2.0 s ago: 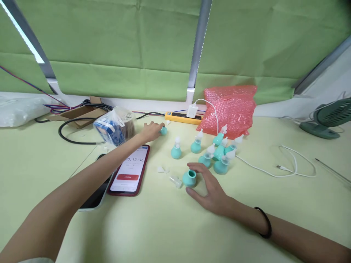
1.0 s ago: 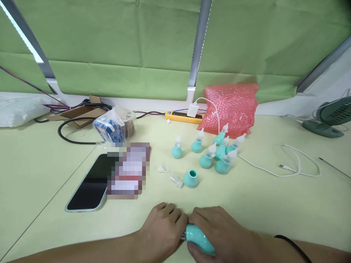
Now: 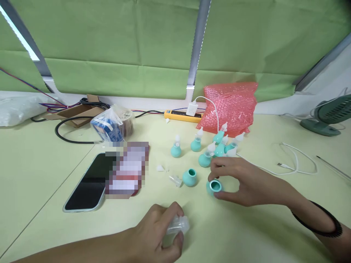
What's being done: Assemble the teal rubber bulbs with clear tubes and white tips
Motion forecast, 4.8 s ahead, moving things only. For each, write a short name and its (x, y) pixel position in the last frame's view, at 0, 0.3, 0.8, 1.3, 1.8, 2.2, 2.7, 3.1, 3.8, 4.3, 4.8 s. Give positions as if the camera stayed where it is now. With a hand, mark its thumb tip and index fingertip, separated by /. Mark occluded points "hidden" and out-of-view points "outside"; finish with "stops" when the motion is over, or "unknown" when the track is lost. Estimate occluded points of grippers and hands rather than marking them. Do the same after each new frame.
teal rubber bulb: (214, 188) (206, 180) (204, 181) stops
clear plastic tube: (178, 226) (183, 204) (193, 224) (192, 219) (188, 211) (189, 212) (188, 214) (188, 219) (188, 219) (188, 216) (189, 214)
white nozzle tip: hidden (173, 208) (182, 231) (163, 189) (178, 161) (178, 161) (178, 161) hidden hidden hidden hidden
left hand: (176, 235)/(184, 224) (181, 211)/(188, 195) (190, 234)/(185, 237) (167, 191)/(166, 192) (168, 188)/(178, 179) (181, 210)/(190, 208) (181, 208)/(185, 213) (172, 214)/(176, 218) (174, 215)/(173, 221) (181, 213)/(186, 213) (180, 208)/(183, 217)
right hand: (219, 192)/(214, 187) (212, 178)/(212, 175) (189, 236)/(196, 233) (190, 239)/(196, 234) (185, 221)/(187, 218) (185, 216)/(191, 219) (188, 214)/(195, 225) (191, 217)/(190, 223) (191, 222)/(194, 229) (188, 217)/(193, 225) (186, 220)/(194, 226)

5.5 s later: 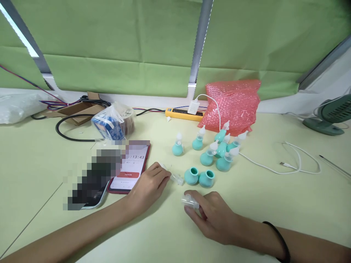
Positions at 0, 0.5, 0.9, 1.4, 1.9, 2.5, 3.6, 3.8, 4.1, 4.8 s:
clear plastic tube: (190, 202) (190, 194) (189, 189) stops
teal rubber bulb: (206, 159) (206, 159) (206, 159) (206, 158) (241, 195) (207, 224) (202, 218) (199, 218) (201, 218) (198, 213)
clear plastic tube: (211, 152) (211, 152) (211, 152) (211, 152) (255, 197) (194, 219) (187, 209) (183, 203) (187, 201) (184, 200)
white nozzle tip: (214, 146) (214, 146) (214, 146) (215, 145) (275, 205) (182, 214) (169, 176) stops
left hand: (168, 177)/(172, 179) (174, 192)/(180, 187) (181, 210)/(182, 203) (179, 209)/(179, 206) (181, 214)/(184, 206) (188, 217)/(186, 228) (169, 181)/(169, 172) (173, 196)/(182, 185) (180, 200)/(189, 192) (175, 214)/(179, 217)
right hand: (189, 208)/(186, 201) (192, 198)/(188, 195) (206, 193)/(205, 193) (213, 156)/(209, 151) (231, 201)/(219, 191) (194, 225)/(186, 210) (198, 224)/(187, 204) (190, 216)/(184, 202) (188, 207)/(183, 215) (188, 211)/(181, 200)

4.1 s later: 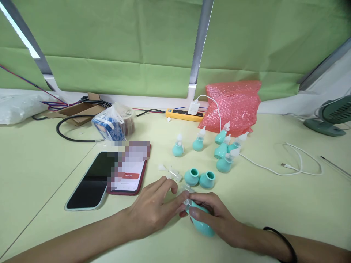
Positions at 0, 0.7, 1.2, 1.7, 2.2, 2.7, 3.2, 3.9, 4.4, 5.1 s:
teal rubber bulb: (202, 221) (199, 215) (199, 212) (199, 211) (200, 209) (200, 209) (201, 210) (201, 211) stops
left hand: (180, 202)/(189, 193) (176, 217)/(180, 219) (173, 208)/(179, 214) (182, 202)/(186, 204) (180, 203)/(186, 199) (177, 201)/(183, 201) (179, 208)/(185, 206) (178, 185)/(178, 195) (168, 174)/(169, 175) (172, 177)/(171, 175)
right hand: (189, 209)/(184, 217) (188, 213)/(181, 201) (189, 213)/(181, 198) (188, 212)/(182, 202) (189, 208)/(182, 204) (190, 208)/(183, 204) (191, 208)/(186, 200) stops

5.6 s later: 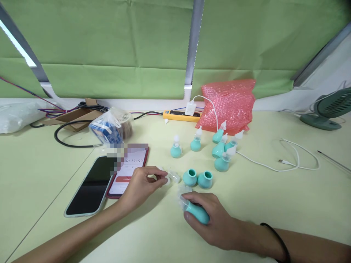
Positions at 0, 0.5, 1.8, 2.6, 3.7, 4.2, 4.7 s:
teal rubber bulb: (199, 213) (199, 213) (199, 213) (199, 217) outside (214, 152) (196, 165)
clear plastic tube: (183, 203) (183, 202) (184, 204) (179, 208) hidden (180, 202) (173, 193)
left hand: (168, 178)/(169, 177) (168, 177)/(168, 176) (167, 180)/(168, 179) (181, 211)/(181, 190) unknown
right hand: (190, 212)/(184, 201) (191, 212)/(184, 201) (192, 212)/(184, 201) (189, 224)/(186, 205) outside (214, 153)/(218, 148) (203, 161)/(201, 161)

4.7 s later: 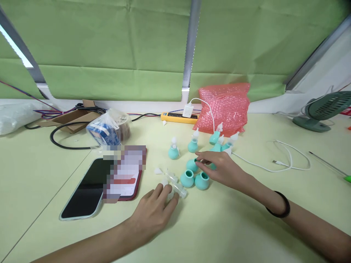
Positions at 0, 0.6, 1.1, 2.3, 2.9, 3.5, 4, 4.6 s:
teal rubber bulb: (218, 166) (219, 167) hidden (161, 211) (172, 237) (177, 257) (164, 209) (161, 156)
clear plastic tube: hidden (224, 156) hidden (173, 195) (192, 231) (196, 249) (198, 245) (191, 240)
white nozzle tip: (228, 151) hidden hidden (190, 198) stops
left hand: (163, 202)/(176, 193) (170, 205)/(178, 197) (183, 243)/(185, 214) (176, 205)/(169, 204) (192, 248)/(187, 235) outside (178, 216)/(177, 198) (163, 156)/(166, 146)
right hand: (200, 162)/(197, 162) (215, 153)/(222, 160) unknown

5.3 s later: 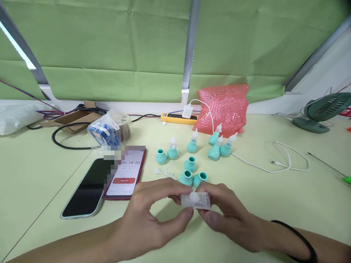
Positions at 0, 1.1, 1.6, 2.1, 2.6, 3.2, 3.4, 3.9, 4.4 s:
clear plastic tube: (196, 200) (199, 218) (196, 214) (196, 234) (198, 225) (196, 216) (193, 212) (195, 216) (194, 210)
left hand: (190, 210)/(199, 194) (180, 223)/(192, 230) (184, 219)/(198, 213) (186, 240)/(196, 238) (183, 225)/(195, 229) (188, 213)/(198, 214) (184, 208)/(197, 206) (191, 218)/(200, 218) (178, 215)/(186, 214)
right hand: (200, 213)/(199, 216) (204, 232)/(196, 213) (200, 228)/(199, 219) (200, 253)/(196, 239) (199, 238)/(197, 228) (199, 229)/(197, 222) (198, 224)/(195, 215) (199, 228)/(197, 222) (195, 219)/(193, 215)

